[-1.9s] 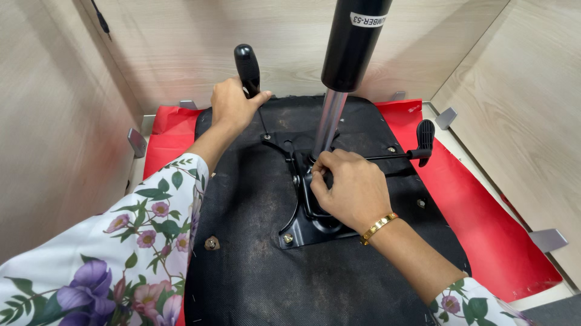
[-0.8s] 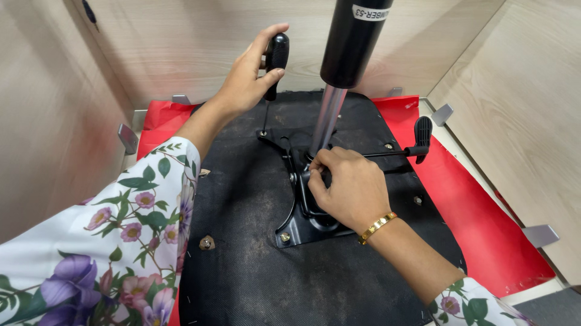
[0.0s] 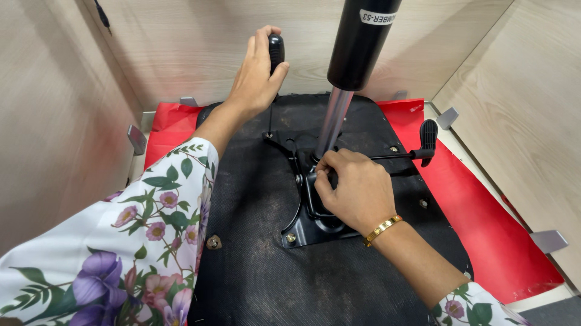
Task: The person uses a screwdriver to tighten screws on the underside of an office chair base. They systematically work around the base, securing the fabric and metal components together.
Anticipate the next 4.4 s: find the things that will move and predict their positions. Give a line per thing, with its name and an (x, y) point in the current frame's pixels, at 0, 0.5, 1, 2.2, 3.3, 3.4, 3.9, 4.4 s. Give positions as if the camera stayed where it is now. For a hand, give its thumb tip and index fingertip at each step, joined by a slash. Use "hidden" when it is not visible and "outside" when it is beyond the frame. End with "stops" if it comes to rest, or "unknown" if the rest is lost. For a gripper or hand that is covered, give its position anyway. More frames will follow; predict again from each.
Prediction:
left hand: (284, 67)/(273, 32) (297, 70)/(267, 44) (269, 57)/(262, 57) (285, 84)/(278, 64) (282, 99)/(270, 80) (283, 100)/(262, 86) (279, 92)/(268, 76) (284, 96)/(266, 79)
right hand: (320, 173)/(326, 174) (309, 168)/(321, 169) (257, 58)/(271, 56) (264, 59)/(280, 50) (260, 55)/(278, 50) (264, 53)/(283, 52) (269, 63)/(268, 41) (265, 61)/(277, 54)

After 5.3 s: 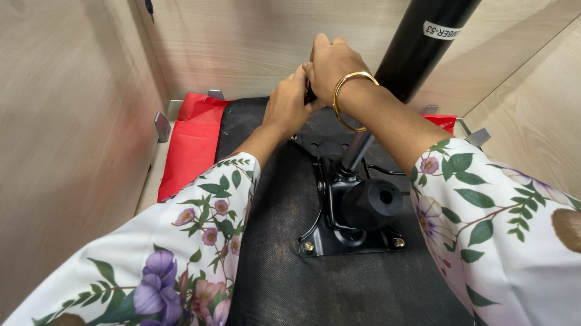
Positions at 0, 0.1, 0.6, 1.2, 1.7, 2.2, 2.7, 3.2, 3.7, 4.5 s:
black screwdriver with ribbed grip: (309, 94) (309, 94) (309, 94) (308, 95) (308, 96) (311, 98) (307, 89) (309, 89) (308, 86) (302, 81)
left hand: (324, 101)/(312, 72) (322, 107)/(312, 83) (319, 106)/(312, 79) (312, 111)/(308, 80) (317, 109)/(303, 78) (318, 115)/(309, 88) (319, 106)/(307, 85) (310, 101)/(312, 81) (317, 101)/(301, 82) (311, 103)/(298, 91)
right hand: (306, 65)/(321, 64) (307, 66)/(320, 62) (309, 73)/(319, 62) (304, 68)/(316, 59) (306, 68)/(316, 60) (312, 61)/(315, 65) (305, 66)/(313, 53) (309, 65)/(310, 47) (307, 57)/(306, 45) (287, 47)/(327, 61)

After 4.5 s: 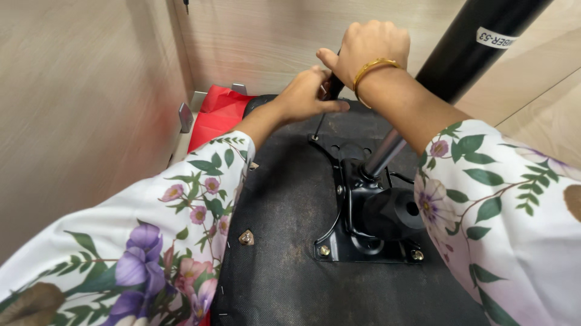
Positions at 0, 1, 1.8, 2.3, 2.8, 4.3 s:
left hand: (340, 110)/(327, 96) (348, 107)/(353, 92) (342, 106)/(332, 89) (337, 102)/(346, 83) (348, 109)/(345, 96) (339, 107)/(321, 95)
right hand: (322, 52)/(362, 68) (335, 73)/(349, 57) (329, 60)/(351, 61) (336, 67)/(349, 51) (336, 57)/(371, 62) (333, 59)/(343, 54)

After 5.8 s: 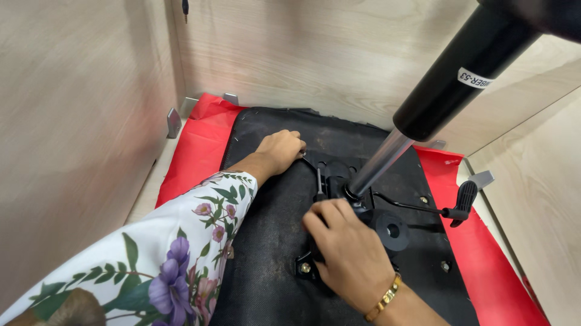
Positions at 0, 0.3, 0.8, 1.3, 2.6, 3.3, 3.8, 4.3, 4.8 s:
black screwdriver with ribbed grip: (320, 204) (309, 224) (307, 239) (309, 240) (313, 242) (308, 242) (308, 242) (308, 243) (311, 239)
left hand: (300, 155)/(302, 152) (302, 148)/(303, 148) (305, 154)/(304, 150) (310, 157)/(308, 150) (311, 156)/(313, 157) (308, 150)/(311, 148) (310, 154)/(308, 149) (307, 150)/(308, 149) (327, 159)/(324, 148)
right hand: (317, 254)/(307, 222) (300, 277)/(295, 243) (290, 284)/(292, 265) (291, 284)/(293, 267) (299, 290)/(303, 273) (286, 307)/(297, 277) (287, 308)/(297, 280) (287, 311)/(296, 279) (353, 296)/(354, 269)

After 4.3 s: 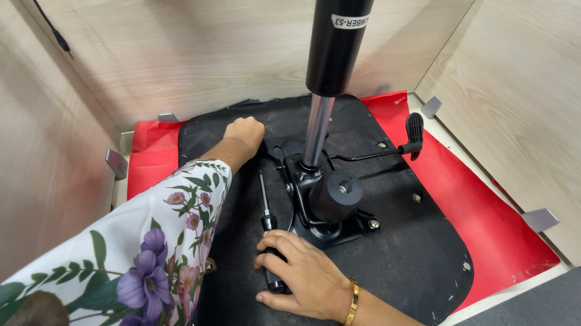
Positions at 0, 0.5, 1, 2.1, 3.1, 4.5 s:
black screwdriver with white lettering: hidden hidden hidden (555, 233) hidden (499, 149)
left hand: (251, 140)/(253, 139) (269, 142)/(264, 132) (297, 122)/(292, 125) (396, 206)/(400, 191) (408, 236)/(398, 203) (404, 234)/(394, 201)
right hand: (260, 300)/(262, 267) (313, 263)/(309, 237) (435, 215)/(417, 212) (441, 225)/(412, 217) (453, 225)/(466, 209) (519, 128)/(501, 135)

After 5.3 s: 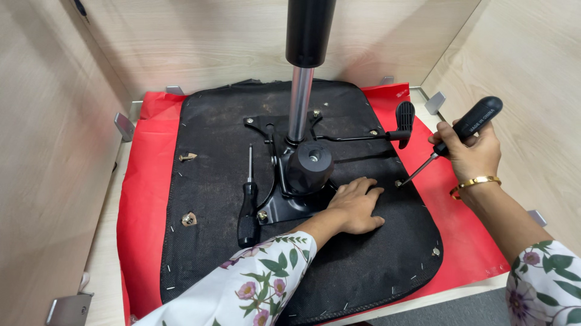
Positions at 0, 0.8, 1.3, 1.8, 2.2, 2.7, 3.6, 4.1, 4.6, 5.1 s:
black screwdriver with white lettering: (454, 138) (482, 163) (483, 183) (472, 155) (471, 150) (466, 145) (469, 191) (433, 229) (422, 225) (424, 216)
left hand: (382, 224)/(380, 188) (385, 207)/(386, 185) (387, 196)/(399, 182) (395, 193)/(399, 182) (400, 187)/(398, 180) (398, 187)/(397, 179) (388, 193)/(394, 180) stops
right hand: (443, 124)/(458, 124) (481, 148)/(540, 141) (492, 168)/(540, 180) (476, 138)/(530, 135) (495, 124)/(520, 130) (481, 121)/(507, 122) (477, 188)/(474, 186) (435, 249)/(440, 217) (415, 240)/(425, 217) (430, 228)/(434, 215)

